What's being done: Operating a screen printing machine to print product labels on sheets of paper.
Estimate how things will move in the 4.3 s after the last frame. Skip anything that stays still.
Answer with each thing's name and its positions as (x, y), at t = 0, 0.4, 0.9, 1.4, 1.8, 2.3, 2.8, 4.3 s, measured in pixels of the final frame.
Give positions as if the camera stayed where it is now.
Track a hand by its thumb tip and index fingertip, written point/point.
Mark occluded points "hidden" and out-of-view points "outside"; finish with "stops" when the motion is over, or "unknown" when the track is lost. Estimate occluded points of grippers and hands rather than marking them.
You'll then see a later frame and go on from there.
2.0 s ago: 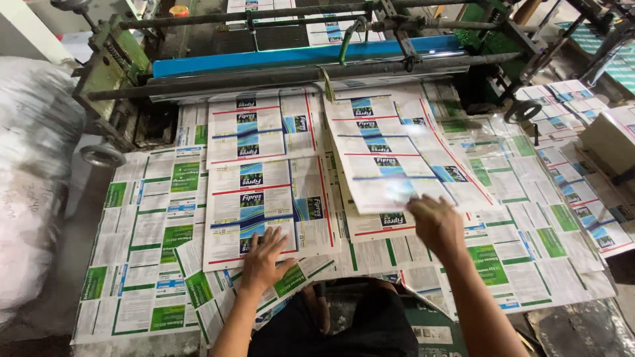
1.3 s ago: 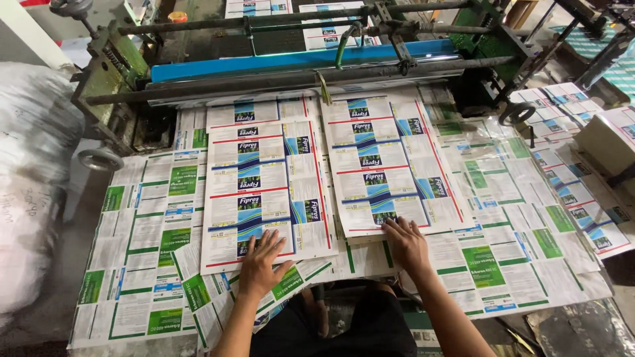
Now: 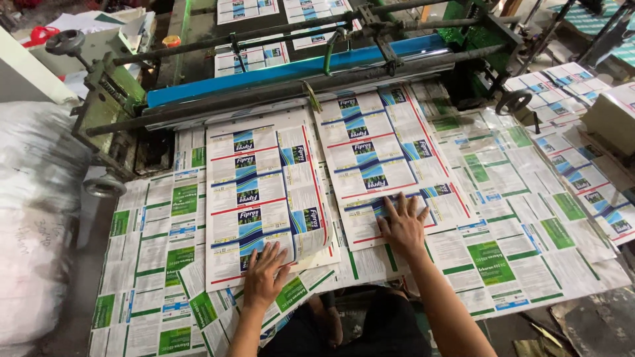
printed Fipres label sheet: (379, 144) (348, 125) (348, 125) (348, 125) (348, 125) (348, 125) (348, 125) hidden
printed Fipres label sheet: (266, 198) (252, 207) (238, 205) (243, 176) (240, 160) (220, 151) stops
printed Fipres label sheet: (432, 210) (432, 210) (432, 210) (432, 210) (432, 210) (432, 210) (334, 189) (344, 136)
left hand: (288, 265)/(285, 250) (278, 248)/(274, 246) (279, 267)/(282, 255) (273, 235)/(276, 225) (270, 220)/(275, 214) (284, 273)/(275, 249) (282, 271)/(275, 252) (284, 264)/(278, 247)
right hand: (379, 218)/(388, 197) (379, 218)/(389, 197) (380, 217)/(389, 199) (380, 217)/(390, 199) (378, 218)/(388, 200) (389, 245)/(385, 214) (401, 231)/(391, 223) (398, 211)/(387, 202)

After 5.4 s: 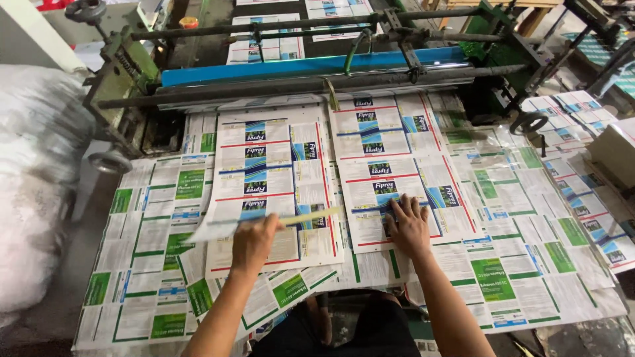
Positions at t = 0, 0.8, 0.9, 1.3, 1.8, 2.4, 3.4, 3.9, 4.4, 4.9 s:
printed Fipres label sheet: (270, 183) (266, 168) (267, 166) (280, 161) (269, 126) (269, 126) (269, 126) (269, 126) hidden hidden
printed Fipres label sheet: (405, 198) (405, 198) (405, 198) (405, 198) (506, 203) (483, 155) (394, 118) (387, 103) stops
printed Fipres label sheet: hidden (300, 236) (300, 236) (300, 236) (300, 236) (300, 236) (300, 236) (300, 236) (262, 188) (269, 162)
left hand: (277, 227)/(277, 229) (278, 226)/(286, 219) (278, 224)/(286, 218) (291, 232)/(290, 227) (280, 256)/(281, 239) (281, 261)/(280, 245) (279, 258)/(277, 243) (276, 257)/(272, 250) (265, 253)/(268, 246) (267, 234)/(273, 226)
right hand: (387, 216)/(393, 197) (386, 215)/(393, 198) (386, 216)/(393, 199) (391, 248)/(396, 218) (394, 246)/(391, 229) (407, 233)/(397, 229) (392, 206)/(380, 194) (386, 209)/(392, 194) stops

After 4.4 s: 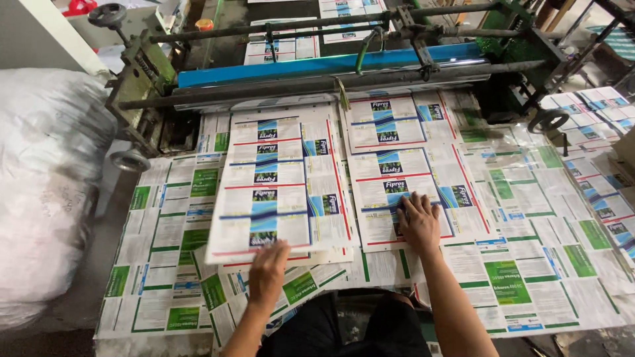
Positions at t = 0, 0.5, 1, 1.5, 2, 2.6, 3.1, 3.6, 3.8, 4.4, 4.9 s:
printed Fipres label sheet: (278, 188) (284, 164) (283, 145) (275, 131) (275, 131) (275, 131) (275, 131) hidden hidden hidden hidden
printed Fipres label sheet: (417, 193) (417, 193) (417, 193) (417, 193) (403, 180) (416, 148) (415, 135) (390, 121) stops
printed Fipres label sheet: hidden (280, 219) (280, 219) (280, 219) (280, 219) (280, 219) (280, 219) (282, 185) (278, 192) (282, 160) (277, 146)
left hand: (280, 251)/(283, 244) (282, 232)/(287, 225) (285, 213)/(292, 206) (299, 269)/(291, 242) (294, 261)/(292, 248) (294, 256)/(292, 248) (295, 257)/(292, 247) (275, 226)/(279, 226) (279, 261)/(286, 252) (281, 229)/(287, 223) (296, 231)/(296, 222)
right hand: (399, 211)/(405, 195) (399, 210)/(405, 194) (399, 216)/(403, 201) (405, 248)/(402, 220) (424, 230)/(410, 224) (406, 222)/(395, 212) (395, 211)/(395, 192) (392, 214)/(400, 198) (392, 214)/(399, 198) (392, 212)/(400, 197) (394, 244)/(395, 218)

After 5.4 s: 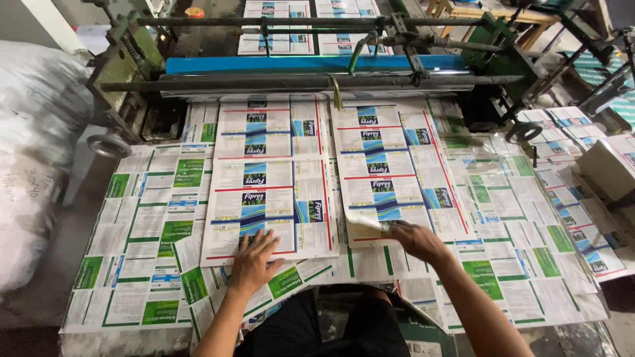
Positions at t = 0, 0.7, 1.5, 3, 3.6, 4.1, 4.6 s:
printed Fipres label sheet: (399, 169) (401, 159) (398, 136) (360, 43) (360, 43) hidden hidden
printed Fipres label sheet: (270, 208) (270, 208) (293, 165) (286, 156) (276, 136) (263, 119) (263, 119)
left hand: (285, 259)/(277, 238) (279, 253)/(275, 252) (281, 253)/(275, 253) (263, 234)/(269, 225) (267, 204)/(271, 195) (283, 260)/(279, 241) (277, 251)/(272, 249)
right hand: (393, 234)/(392, 230) (394, 233)/(384, 224) (382, 210)/(377, 196) (384, 203)/(379, 195) (383, 208)/(380, 201) (391, 242)/(389, 226) (410, 220)/(400, 217)

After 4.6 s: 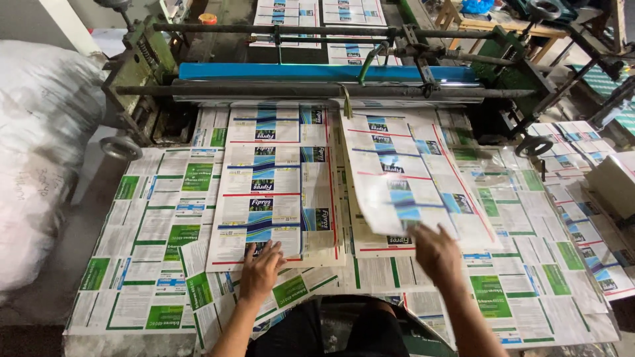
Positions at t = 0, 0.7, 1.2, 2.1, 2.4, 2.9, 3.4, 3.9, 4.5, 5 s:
printed Fipres label sheet: (417, 178) (403, 163) (398, 151) (393, 123) (393, 123) (393, 123) (393, 123) hidden hidden hidden
printed Fipres label sheet: (276, 203) (276, 203) (296, 182) (283, 187) (279, 175) (279, 152) (280, 137) hidden hidden hidden
printed Fipres label sheet: hidden hidden (425, 190) (425, 190) (425, 190) (425, 190) (425, 190) (360, 179) (382, 168) (401, 152)
left hand: (284, 258)/(280, 257) (285, 256)/(281, 255) (285, 256)/(282, 256) (281, 265)/(286, 255) (283, 251)/(287, 243) (284, 209)/(290, 205) (292, 266)/(290, 245) (286, 258)/(285, 249) (287, 257)/(286, 247) (290, 254)/(289, 244)
right hand: (419, 233)/(409, 229) (400, 227)/(391, 217) (393, 219)/(387, 202) (386, 220)/(388, 206) (387, 219)/(388, 205) (387, 219)/(389, 207) (395, 256)/(397, 236) (417, 220)/(411, 218) (399, 236)/(388, 233) (391, 216)/(384, 209)

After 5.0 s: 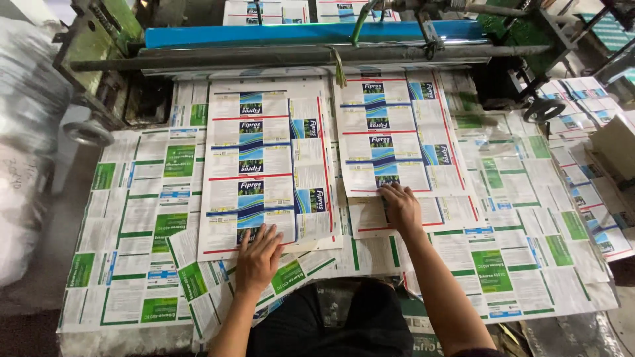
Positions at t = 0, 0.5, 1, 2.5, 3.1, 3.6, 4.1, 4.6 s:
printed Fipres label sheet: (399, 134) (395, 115) (395, 115) (395, 115) hidden hidden hidden hidden
printed Fipres label sheet: (266, 169) (267, 171) (270, 167) (271, 109) (271, 109) (271, 109) (271, 109) hidden
printed Fipres label sheet: (427, 213) (427, 213) (427, 213) (414, 160) (419, 171) (408, 138) (403, 124) (396, 109)
printed Fipres label sheet: hidden hidden hidden (288, 200) (288, 200) (288, 200) (288, 200) (280, 189)
left hand: (282, 245)/(280, 233) (268, 224)/(268, 221) (271, 243)/(279, 236) (276, 257)/(274, 237) (271, 248)/(267, 244) (271, 246)/(266, 246) (272, 248)/(268, 246) (255, 208)/(259, 202)
right hand: (388, 197)/(380, 190) (385, 215)/(388, 196) (385, 216)/(389, 196) (411, 213)/(410, 218) (413, 238)/(404, 233) (405, 202)/(397, 196) (395, 199)/(388, 184) (384, 208)/(393, 189)

